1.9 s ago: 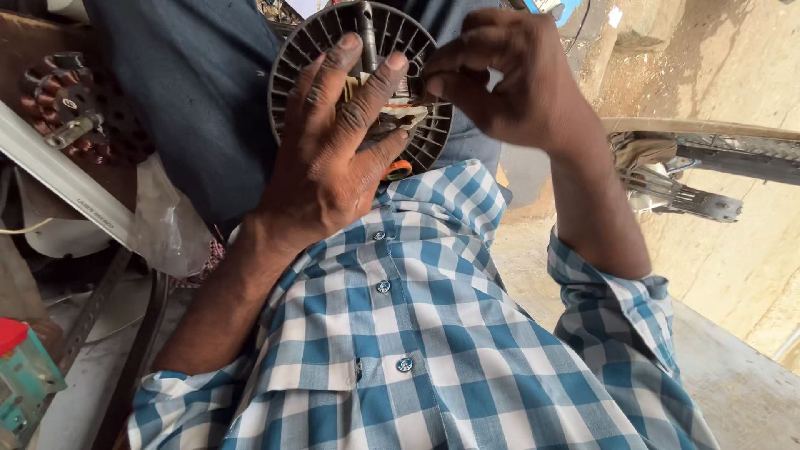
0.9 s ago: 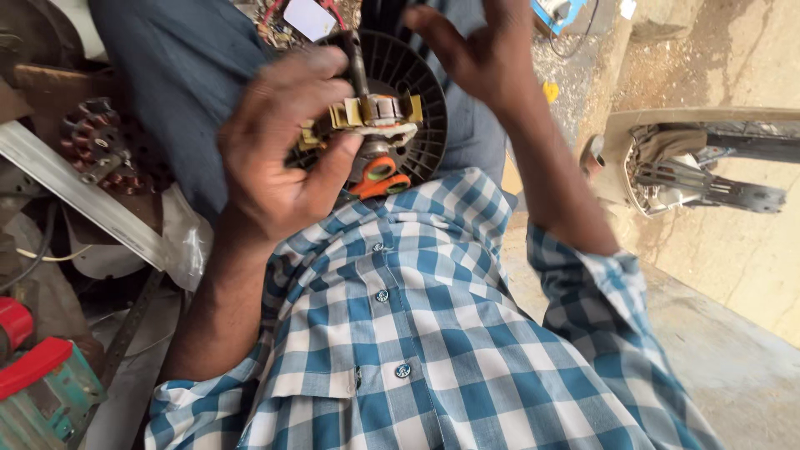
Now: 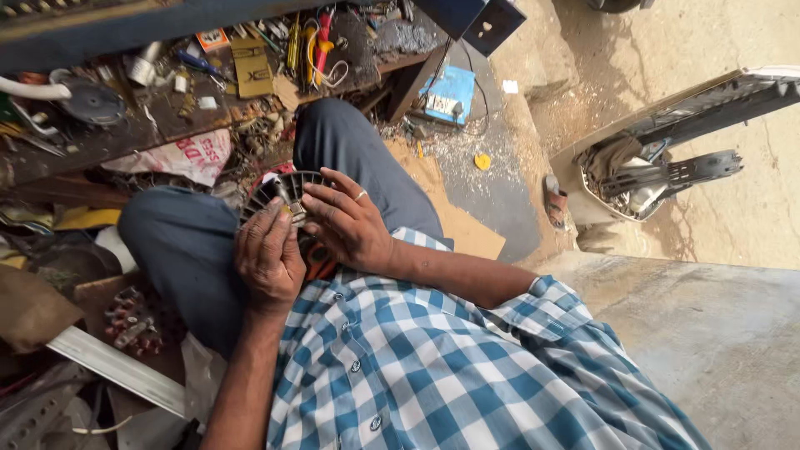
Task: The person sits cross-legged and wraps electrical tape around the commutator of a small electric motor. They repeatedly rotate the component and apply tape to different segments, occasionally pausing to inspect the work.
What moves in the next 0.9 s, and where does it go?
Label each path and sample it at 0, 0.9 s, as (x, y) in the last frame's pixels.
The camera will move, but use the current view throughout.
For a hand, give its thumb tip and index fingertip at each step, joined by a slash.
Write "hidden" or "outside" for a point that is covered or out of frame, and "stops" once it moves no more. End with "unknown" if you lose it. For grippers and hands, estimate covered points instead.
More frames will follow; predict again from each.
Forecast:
small motor stator with metal shaft: (296, 211) (291, 233)
left hand: (290, 221)/(286, 211) (283, 254)/(259, 239)
right hand: (310, 222)/(307, 195) (307, 210)/(282, 211)

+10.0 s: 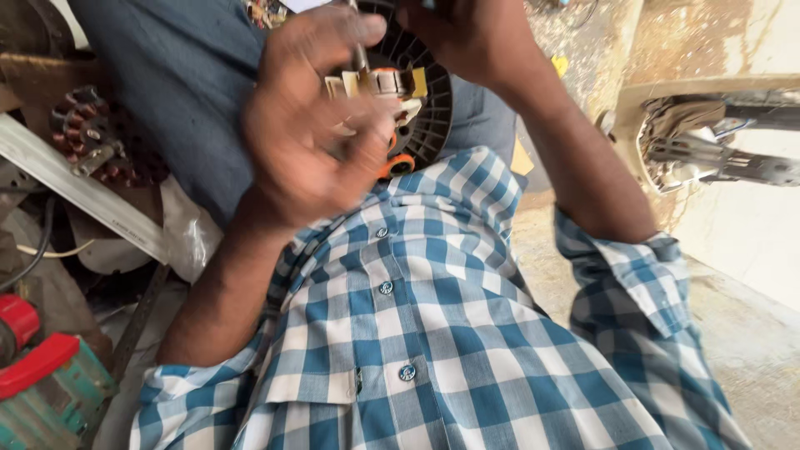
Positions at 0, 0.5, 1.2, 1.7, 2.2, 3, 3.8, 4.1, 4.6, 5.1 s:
small motor stator with metal shaft: (372, 86) (375, 89) (366, 100) (363, 93) (349, 62) (352, 57) (347, 64) (348, 64) (343, 76) (343, 76)
left hand: (371, 97)/(367, 91) (376, 92)/(371, 90) (370, 129)/(348, 68) (358, 113)/(357, 91) (335, 86)/(341, 60) (348, 79)/(340, 49) (339, 84)/(336, 51) (346, 91)/(325, 43) (254, 1)/outside (256, 7)/outside
right hand: (419, 17)/(430, 11) (456, 121)/(470, 117) (409, 115)/(428, 89) (391, 106)/(397, 81) (370, 105)/(377, 62) (360, 54)/(333, 36) (357, 45)/(349, 42) (370, 20)/(367, 19) (383, 12)/(377, 7) (375, 21)/(376, 22)

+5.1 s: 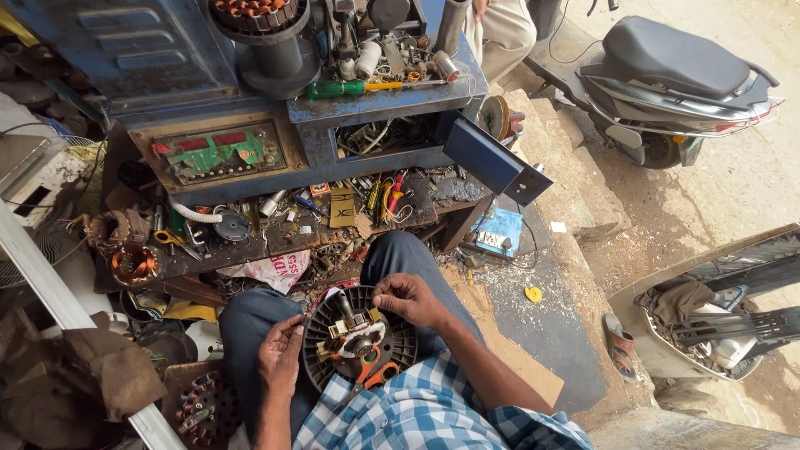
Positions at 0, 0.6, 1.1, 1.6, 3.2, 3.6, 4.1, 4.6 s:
left hand: (306, 310)/(304, 294) (309, 308)/(310, 294) (311, 311)/(308, 303) (308, 319)/(305, 312) stops

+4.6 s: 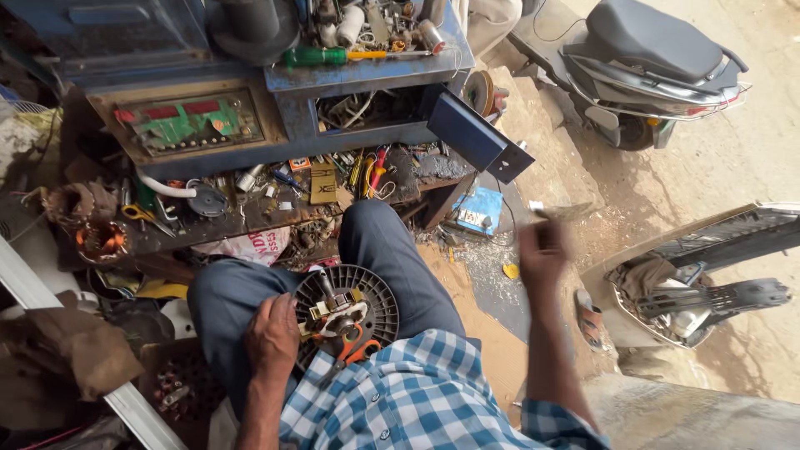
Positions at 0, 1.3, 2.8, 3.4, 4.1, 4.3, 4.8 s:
left hand: (293, 298)/(288, 290) (299, 305)/(285, 287) (289, 296)/(293, 272) (297, 298)/(292, 276) stops
right hand: (519, 223)/(525, 219) (334, 258)/(337, 242) (343, 264)/(345, 254) stops

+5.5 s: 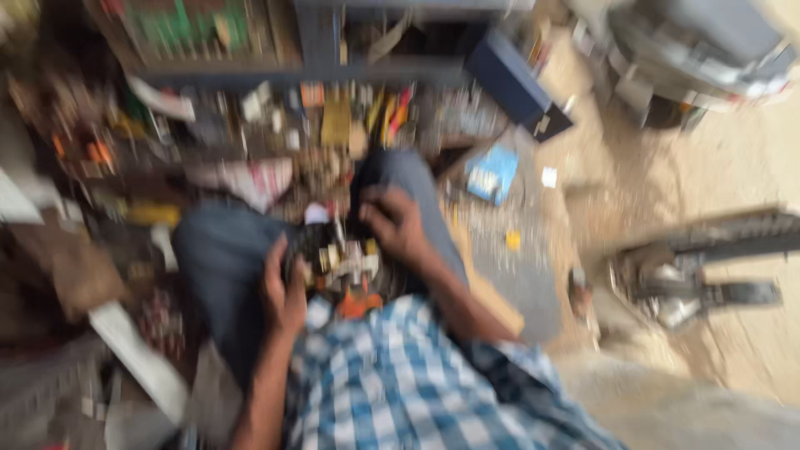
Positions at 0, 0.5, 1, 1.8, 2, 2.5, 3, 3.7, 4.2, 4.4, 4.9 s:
left hand: (298, 250)/(284, 225) (354, 274)/(351, 263) (344, 271)/(343, 254) (346, 248)/(345, 241) (351, 238)/(354, 230) (360, 274)/(355, 267) (362, 272)/(360, 271) (348, 249)/(353, 241) (363, 242)/(357, 235) (391, 250)/(377, 245) (365, 293)/(378, 279)
right hand: (361, 209)/(364, 195) (379, 256)/(355, 247) (378, 247)/(369, 244) (365, 212)/(367, 203) (366, 273)/(370, 267) (381, 225)/(382, 223) (384, 252)/(385, 246) (396, 302)/(383, 292) (379, 257)/(383, 246) (399, 199)/(408, 186) (480, 228)/(484, 224)

